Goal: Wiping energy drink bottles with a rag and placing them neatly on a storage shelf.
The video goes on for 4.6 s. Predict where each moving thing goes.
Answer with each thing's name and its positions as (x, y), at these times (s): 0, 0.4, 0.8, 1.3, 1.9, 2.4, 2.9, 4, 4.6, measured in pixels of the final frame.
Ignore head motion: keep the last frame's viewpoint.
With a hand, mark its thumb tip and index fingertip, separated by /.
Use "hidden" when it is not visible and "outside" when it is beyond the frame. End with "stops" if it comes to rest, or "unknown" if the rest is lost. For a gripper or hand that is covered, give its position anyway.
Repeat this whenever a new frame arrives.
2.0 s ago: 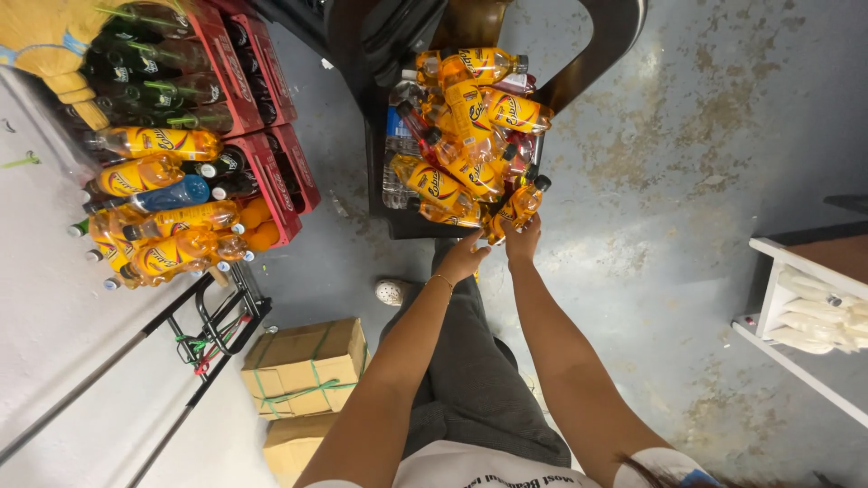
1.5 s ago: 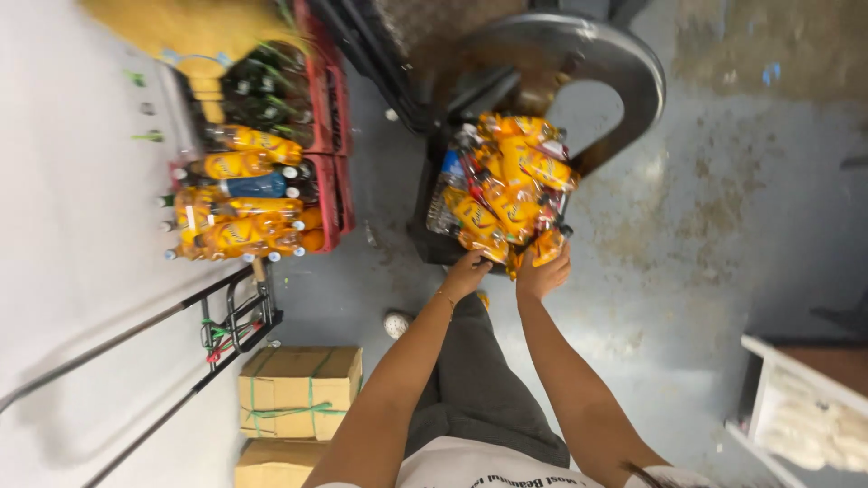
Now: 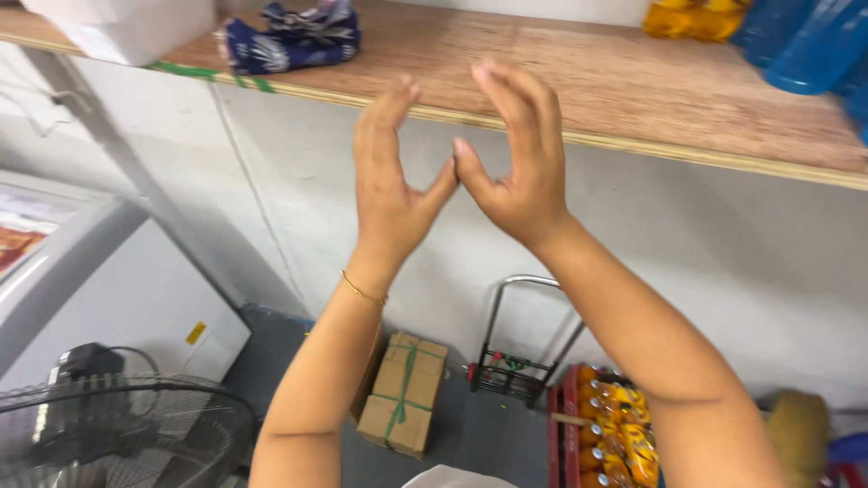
navy and white patterned rag: (292, 41) (307, 39) (317, 47) (442, 79) (863, 393) outside (718, 466) (783, 425) (782, 413)
orange Cobra energy drink bottle: (736, 455) (736, 455) (736, 455) (736, 455) (736, 455) (736, 455) (648, 409) (692, 470) (661, 462)
left hand: (460, 158)/(417, 92) (313, 77)/(274, 38) (282, 71)/(289, 43) (438, 89)/(422, 62) (813, 423)/(776, 372) (693, 439)/(672, 434) (669, 429)/(639, 422) outside/(689, 463) (653, 487)/(646, 449)
right hand: (459, 141)/(484, 73) (348, 62)/outside (363, 41)/(355, 19) unknown

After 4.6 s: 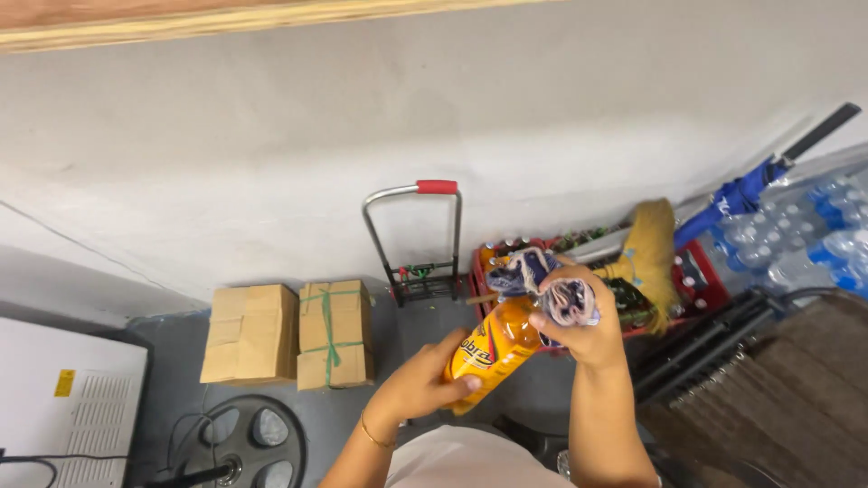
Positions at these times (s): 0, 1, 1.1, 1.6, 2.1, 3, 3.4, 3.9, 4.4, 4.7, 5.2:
navy and white patterned rag: (549, 285) (321, 350) (357, 318) (386, 347) (501, 297) (503, 244) (497, 218) (453, 276) (462, 259) (403, 337) (409, 314)
orange Cobra energy drink bottle: (491, 352) (324, 280) (355, 305) (392, 277) (457, 307) (445, 338) (444, 300) (427, 263) (438, 281) (390, 253) (407, 257)
left hand: (476, 382)/(473, 349) (307, 344)/(322, 291) (352, 365)/(343, 305) (364, 320)/(377, 279) (435, 342)/(455, 296) (405, 332)/(445, 321) (432, 326)/(424, 282) (395, 298)/(405, 257) (423, 311)/(420, 276) (375, 299)/(371, 256) (426, 325)/(388, 262)
right hand: (535, 325)/(549, 288) (307, 380)/(292, 352) (328, 350)/(330, 312) (368, 375)/(358, 353) (460, 318)/(486, 299) (486, 299)/(497, 236) (476, 252)/(494, 208) (416, 312)/(441, 260) (419, 307)/(468, 238) (390, 369)/(388, 333) (392, 351)/(388, 315)

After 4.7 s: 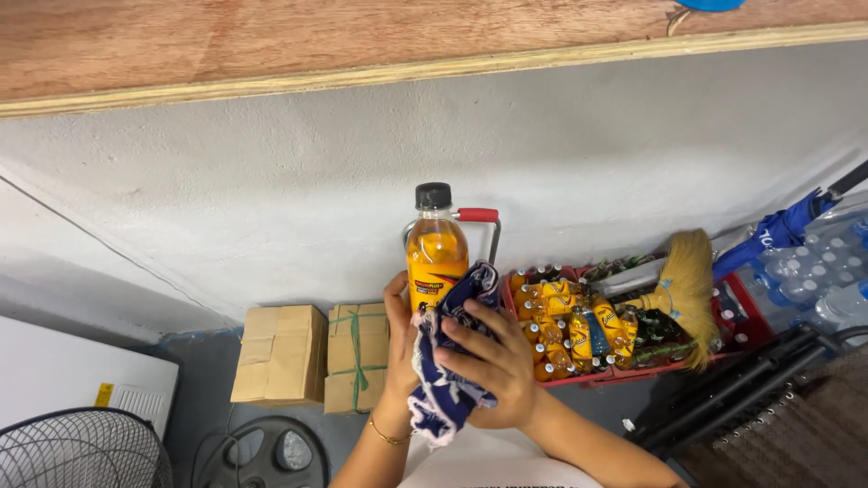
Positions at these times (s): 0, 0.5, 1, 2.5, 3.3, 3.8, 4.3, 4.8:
navy and white patterned rag: (450, 352) (459, 330) (537, 281) (459, 333) (465, 358) (486, 331) (492, 354) (569, 287)
orange Cobra energy drink bottle: (435, 271) (452, 275) (482, 356) (432, 288) (433, 295) (457, 303) (466, 313) (489, 359)
left hand: (422, 315)/(416, 274) (469, 341)/(433, 280) (456, 358)/(478, 329) (432, 339)/(432, 295) (421, 338)/(405, 282) (451, 340)/(430, 294) (460, 351)/(441, 300) (463, 361)/(474, 317)
right hand: (436, 383)/(437, 348) (440, 366)/(441, 330) (519, 326)/(529, 257) (434, 371)/(437, 338) (439, 397)/(443, 363) (454, 352)/(468, 330) (456, 382)/(469, 356) (543, 334)/(568, 266)

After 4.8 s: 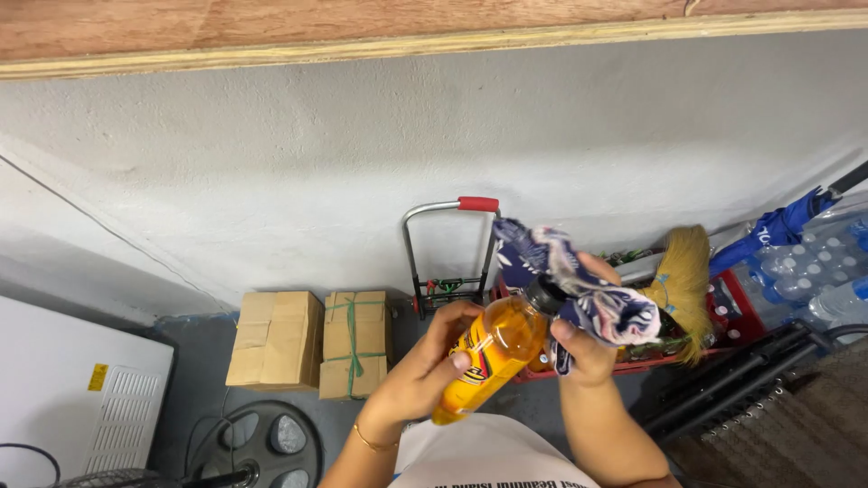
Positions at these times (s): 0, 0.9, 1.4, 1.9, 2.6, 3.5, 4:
navy and white patterned rag: (576, 285) (563, 292) (506, 319) (534, 257) outside outside outside
orange Cobra energy drink bottle: (491, 355) (499, 387) (459, 296) (470, 220) outside outside outside
left hand: (464, 356)/(477, 311) (487, 383)/(495, 323) (450, 323)/(422, 259) (464, 285)/(421, 163) outside outside outside
right hand: (548, 332)/(577, 264) (545, 327)/(554, 284) (479, 350)/(479, 267) (480, 289)/(496, 182) (446, 12)/outside outside outside

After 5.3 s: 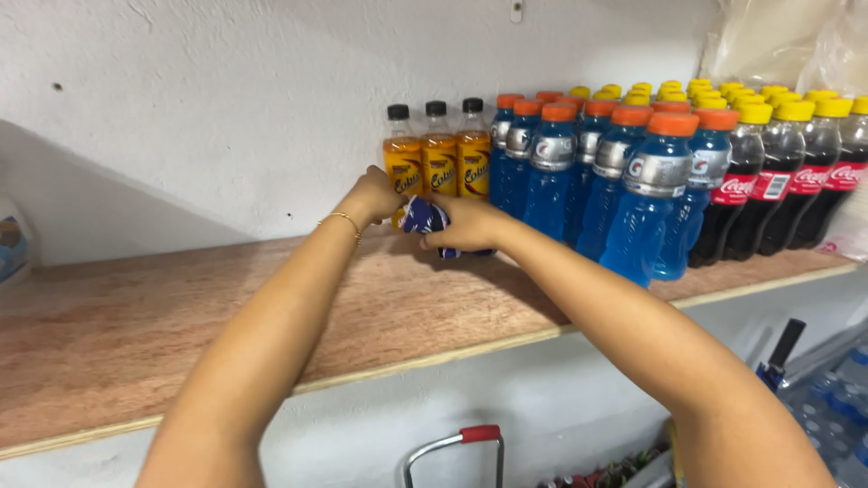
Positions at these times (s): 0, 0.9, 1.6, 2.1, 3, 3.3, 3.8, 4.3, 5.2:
navy and white patterned rag: (427, 220) outside outside outside outside outside (618, 447) (581, 478) outside
left hand: (408, 200)/(380, 184) outside outside outside outside outside outside outside outside
right hand: (421, 247)/(427, 204) outside/(706, 419) outside outside outside outside (615, 474)/(598, 430) outside/(554, 468) outside

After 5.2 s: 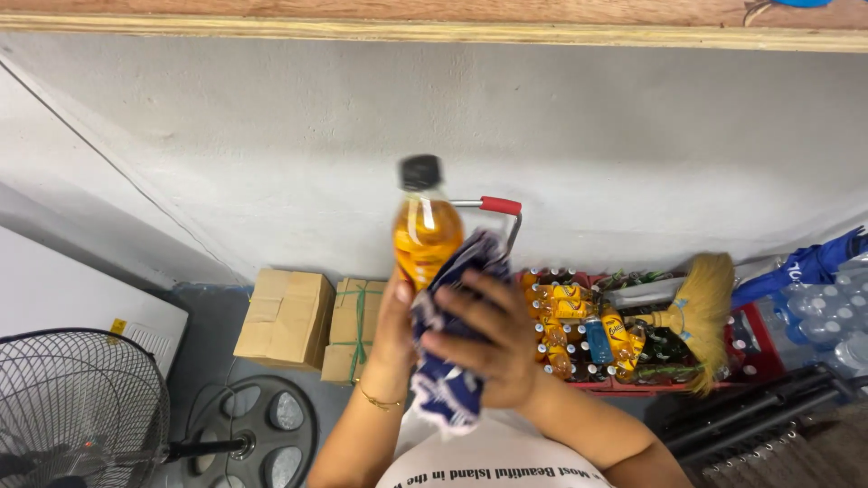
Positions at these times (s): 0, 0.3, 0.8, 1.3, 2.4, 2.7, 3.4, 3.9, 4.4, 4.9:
navy and white patterned rag: (454, 332) (486, 295) (454, 336) (517, 249) (480, 300) (559, 251) (459, 310) (494, 307) (524, 311) (456, 346)
orange Cobra energy drink bottle: (427, 244) (453, 262) (411, 252) (471, 331) (456, 270) (489, 341) (424, 237) (455, 279) (477, 307) (433, 262)
left hand: (408, 290)/(423, 229) (428, 286)/(451, 240) (401, 298)/(408, 234) (448, 307)/(483, 273) (437, 307)/(448, 251) (461, 316)/(505, 294) (397, 257)/(421, 212) (452, 318)/(435, 249) (456, 319)/(457, 261) (415, 293)/(402, 235)
right hand: (420, 357)/(425, 333) (441, 338)/(450, 292) (426, 361)/(427, 339) (473, 279)/(483, 233) (430, 338)/(441, 300) (520, 300)/(534, 238) (426, 334)/(423, 307) (447, 329)/(459, 304) (467, 334)/(490, 310) (424, 367)/(426, 344)

